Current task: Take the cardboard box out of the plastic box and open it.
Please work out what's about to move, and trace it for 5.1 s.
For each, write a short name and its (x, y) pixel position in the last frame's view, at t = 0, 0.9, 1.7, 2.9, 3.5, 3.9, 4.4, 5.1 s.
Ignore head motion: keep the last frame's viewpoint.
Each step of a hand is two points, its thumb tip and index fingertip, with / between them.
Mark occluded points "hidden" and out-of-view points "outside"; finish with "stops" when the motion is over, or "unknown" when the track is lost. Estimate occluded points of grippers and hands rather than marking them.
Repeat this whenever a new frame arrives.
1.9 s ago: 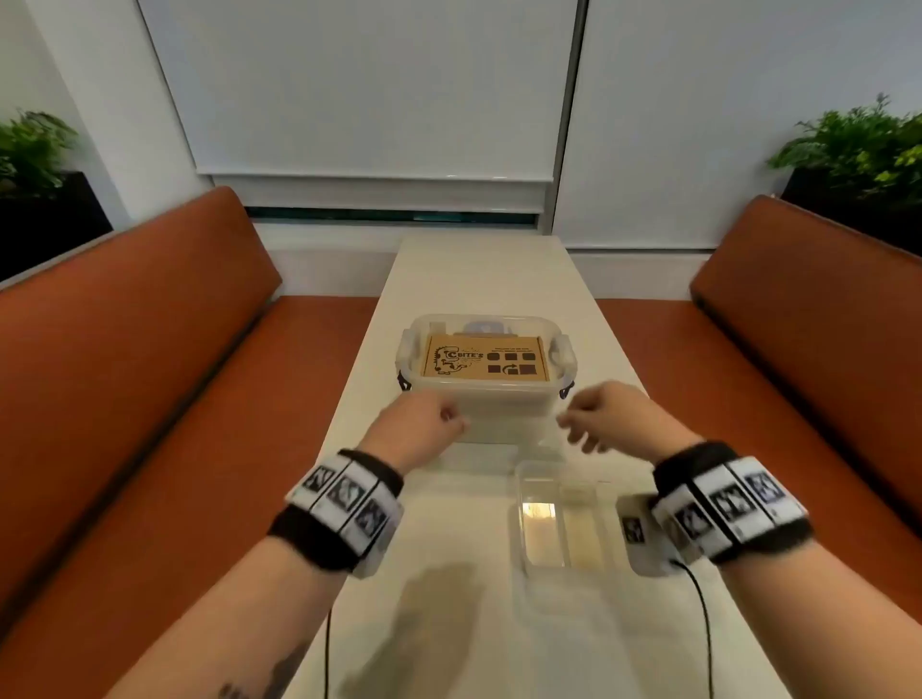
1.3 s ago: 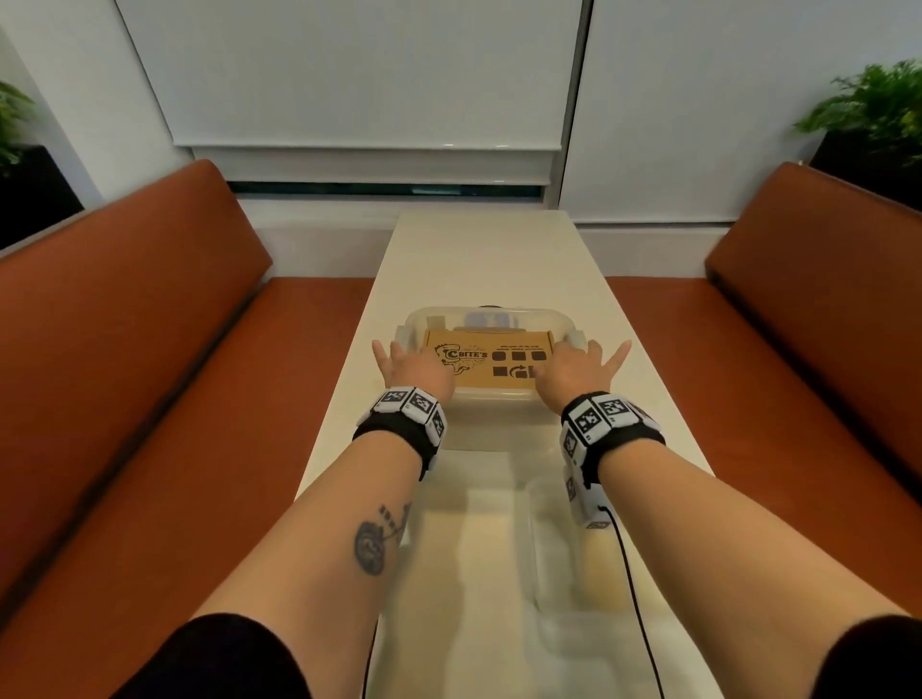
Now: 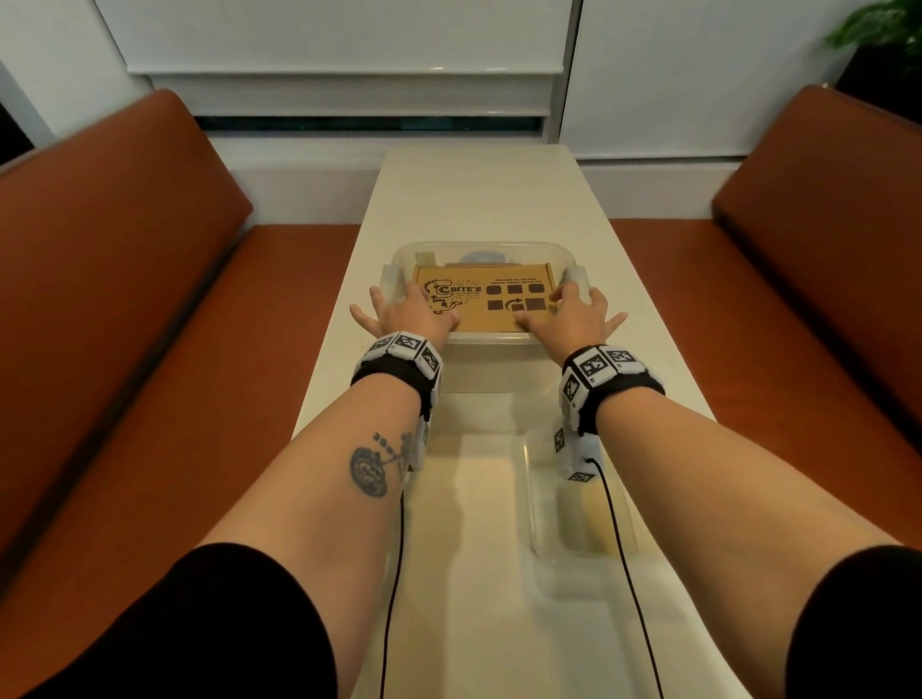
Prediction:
brown cardboard box: (484, 297) (482, 266) (425, 344) (418, 478) (414, 494) (409, 462) (411, 439) (433, 443)
left hand: (458, 314)/(424, 303) (435, 250)/(398, 250) (358, 334)/(335, 329) (359, 477)/(330, 455) (310, 388)/(309, 408) (326, 364)/(314, 333) (312, 315)/(323, 326) (336, 349)/(334, 381)
right hand: (516, 310)/(550, 299) (540, 272)/(562, 268) (490, 343)/(521, 311) (466, 496)/(494, 455) (484, 401)/(507, 407) (508, 362)/(496, 346) (481, 347)/(497, 327) (540, 350)/(535, 348)

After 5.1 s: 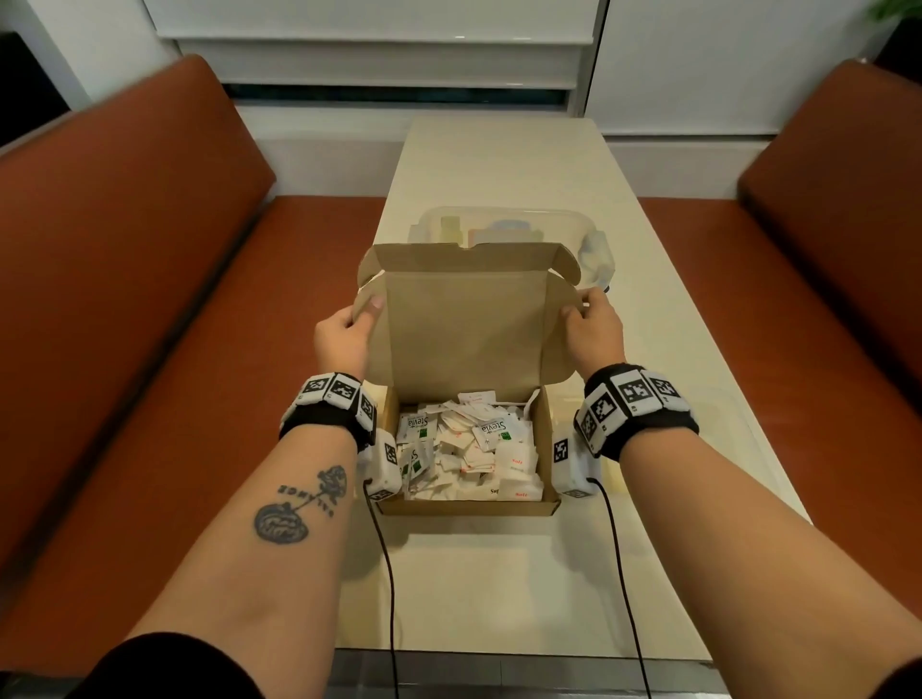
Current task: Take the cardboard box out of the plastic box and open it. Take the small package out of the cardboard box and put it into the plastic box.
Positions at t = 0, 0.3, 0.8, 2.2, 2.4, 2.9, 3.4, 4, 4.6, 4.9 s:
bunch of white packets: hidden hidden hidden hidden hidden hidden hidden hidden (468, 411) (464, 386)
white packet with green print: hidden hidden hidden hidden hidden hidden (446, 422) (429, 427) (420, 421) (438, 421)
left hand: (379, 296)/(376, 328) (367, 293)/(365, 325) (367, 294)/(371, 317) (434, 434)/(447, 411) (447, 429)/(453, 411) (458, 359)/(443, 373) (410, 400)/(435, 399) (396, 402)/(419, 400) (384, 399)/(408, 395) (407, 406)/(433, 407)
right hand: (572, 304)/(566, 304) (559, 301)/(559, 314) (557, 308)/(555, 318) (474, 461)/(478, 421) (487, 436)/(485, 436) (476, 384)/(472, 400) (457, 424)/(434, 394) (467, 503)/(439, 465) (484, 437)/(460, 424) (475, 397)/(450, 385)

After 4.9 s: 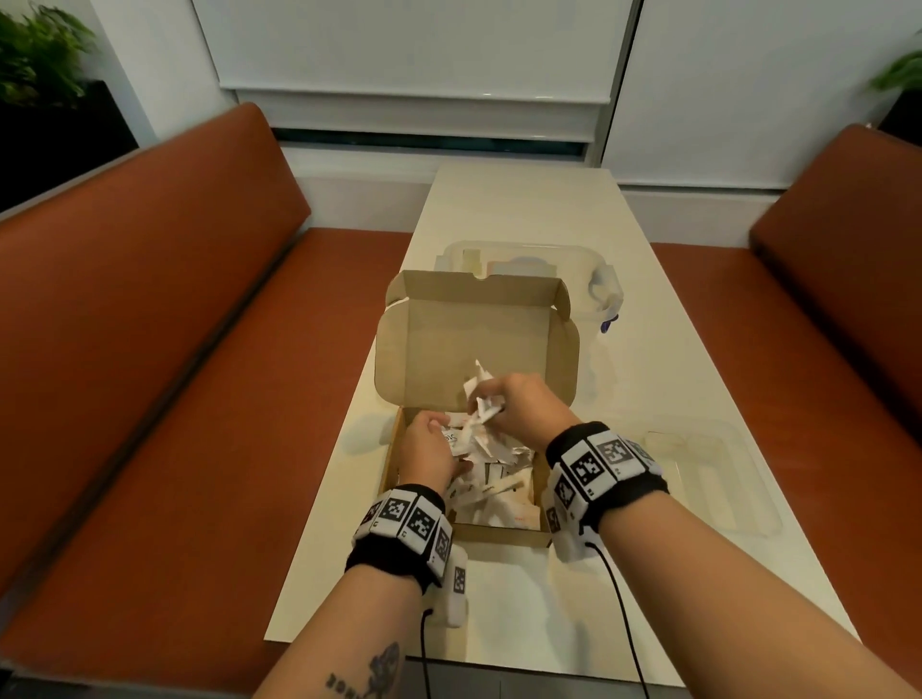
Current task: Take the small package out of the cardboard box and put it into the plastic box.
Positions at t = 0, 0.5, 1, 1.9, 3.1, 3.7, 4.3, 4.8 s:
bunch of white packets: (480, 404) (459, 410) (461, 406) (475, 423) (535, 426) (505, 425) (515, 429) (531, 420)
small white packet: hidden hidden hidden (494, 405) (611, 440) (595, 456) (580, 470) (588, 487)
small white packet with red print: hidden hidden hidden hidden (585, 447) (547, 446) (560, 449) (589, 434)
left hand: (425, 421)/(450, 422) (461, 370)/(469, 398) (471, 393)/(482, 399) (481, 404)/(481, 400) (549, 425)/(530, 402) (516, 424)/(501, 397) (526, 428)/(510, 401) (551, 419)/(536, 400)
right hand: (490, 414)/(467, 402) (464, 436)/(449, 392) (488, 424)/(477, 348) (510, 412)/(493, 395) (614, 443)/(608, 430) (589, 459)/(590, 463) (587, 450)/(577, 448) (571, 447)/(586, 426)

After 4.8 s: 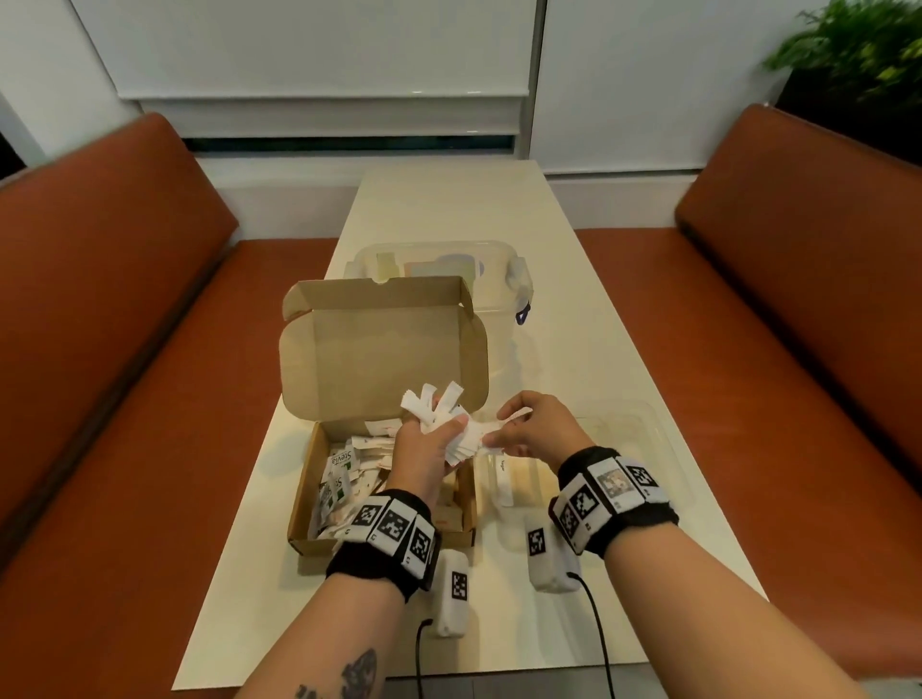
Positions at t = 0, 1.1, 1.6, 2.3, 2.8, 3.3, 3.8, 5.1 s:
clear plastic divided tray: (591, 464) (591, 464) (591, 464) (591, 464) (591, 464) (573, 459) (567, 448) (564, 448)
bunch of white packets: (445, 421) (478, 426) (471, 425) (477, 430) (483, 430) (485, 434) (478, 435) (489, 447)
small white packet with red print: (491, 431) (589, 426) (591, 432) (593, 440) (591, 444) (591, 444) (591, 444) hidden
left hand: (463, 418)/(450, 401) (495, 428)/(481, 401) (487, 429)/(472, 402) (495, 436)/(480, 403) (501, 436)/(481, 401) (503, 440)/(482, 403) (496, 443)/(479, 407) (504, 457)/(490, 423)
right hand: (483, 444)/(499, 421) (605, 417)/(597, 417) (616, 418)/(597, 425) (605, 436)/(595, 427) (638, 416)/(626, 401) (677, 448)/(649, 398) (668, 435)/(642, 390) (590, 441)/(581, 445)

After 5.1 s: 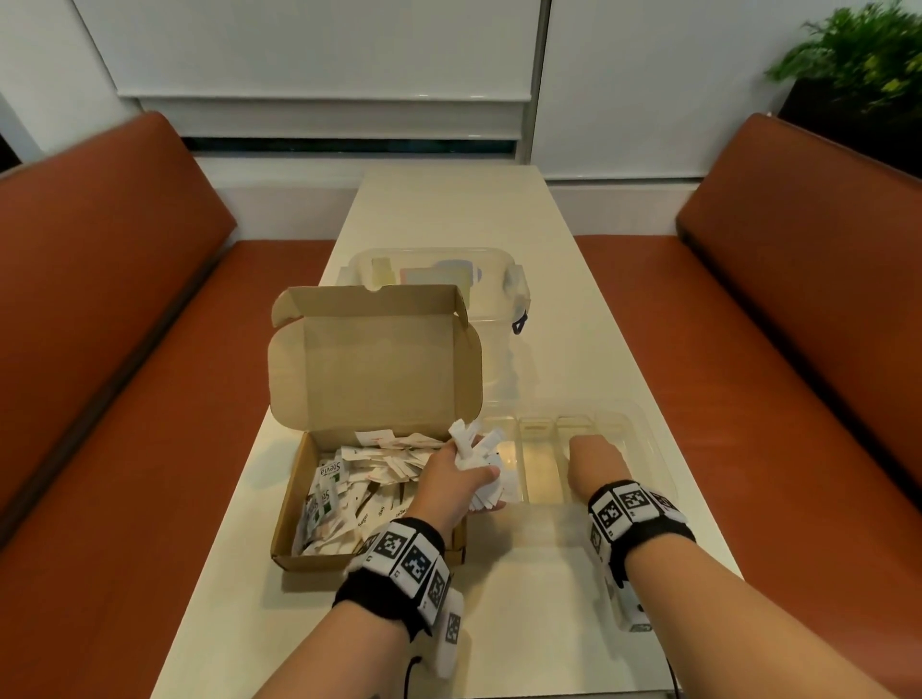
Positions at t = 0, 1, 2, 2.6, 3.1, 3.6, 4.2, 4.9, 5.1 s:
bunch of white packets: (481, 461) (512, 428) (512, 453) (512, 453) (510, 454) (491, 423) (502, 435) (498, 445) (500, 445)
small white packet: hidden (540, 431) (573, 430) (572, 432) (573, 431) hidden hidden hidden hidden
small white packet: hidden hidden hidden hidden hidden hidden (522, 425) (575, 431) (575, 428)
left hand: (496, 472)/(484, 436) (540, 428)/(528, 409) (532, 452)/(517, 430) (532, 454)/(517, 430) (529, 454)/(513, 431) (511, 404)/(510, 404) (517, 433)/(508, 417) (514, 445)/(502, 426) (514, 446)/(505, 426)
right hand: (585, 455)/(576, 459) (538, 447)/(544, 447) (590, 411)/(586, 412) (587, 411)/(585, 414) (577, 418)/(577, 416) (506, 447)/(514, 427) (528, 430)/(527, 423) (596, 411)/(589, 416) (598, 403)/(590, 409)

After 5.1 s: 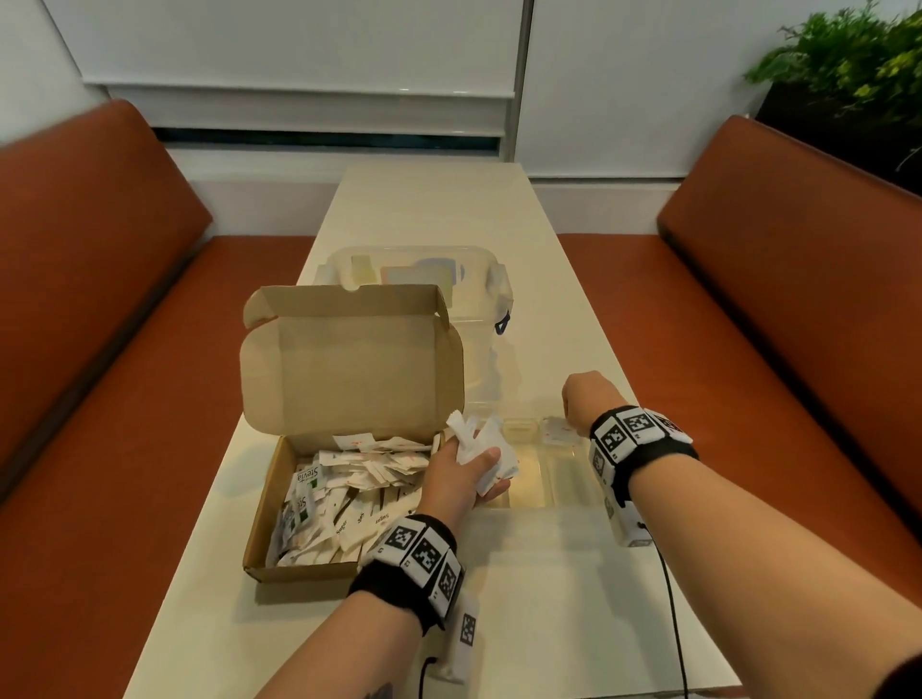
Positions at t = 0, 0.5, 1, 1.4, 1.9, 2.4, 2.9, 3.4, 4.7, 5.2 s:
bunch of white packets: (483, 448) (485, 448) (486, 448) (482, 443) (477, 446) (475, 455) (477, 452) (480, 454) (464, 454) (463, 451)
small white packet: hidden hidden hidden hidden (497, 435) (556, 418) (555, 434) (553, 434) hidden hidden
small white packet: hidden hidden hidden hidden hidden hidden hidden hidden (559, 405) (556, 432)
left hand: (496, 450)/(487, 429) (496, 451)/(485, 428) (499, 451)/(486, 431) (497, 444)/(483, 424) (489, 438)/(483, 424) (485, 444)/(478, 434) (489, 447)/(482, 431) (491, 449)/(484, 433) (472, 444)/(472, 435) (472, 443)/(470, 429)
right hand: (581, 405)/(573, 410) (570, 416)/(566, 423) (573, 415)/(566, 419) (509, 424)/(515, 423) (497, 447)/(506, 436) (560, 408)/(558, 407) (568, 415)/(561, 417) (566, 418)/(561, 421) (570, 397)/(572, 417) (569, 410)/(562, 415)

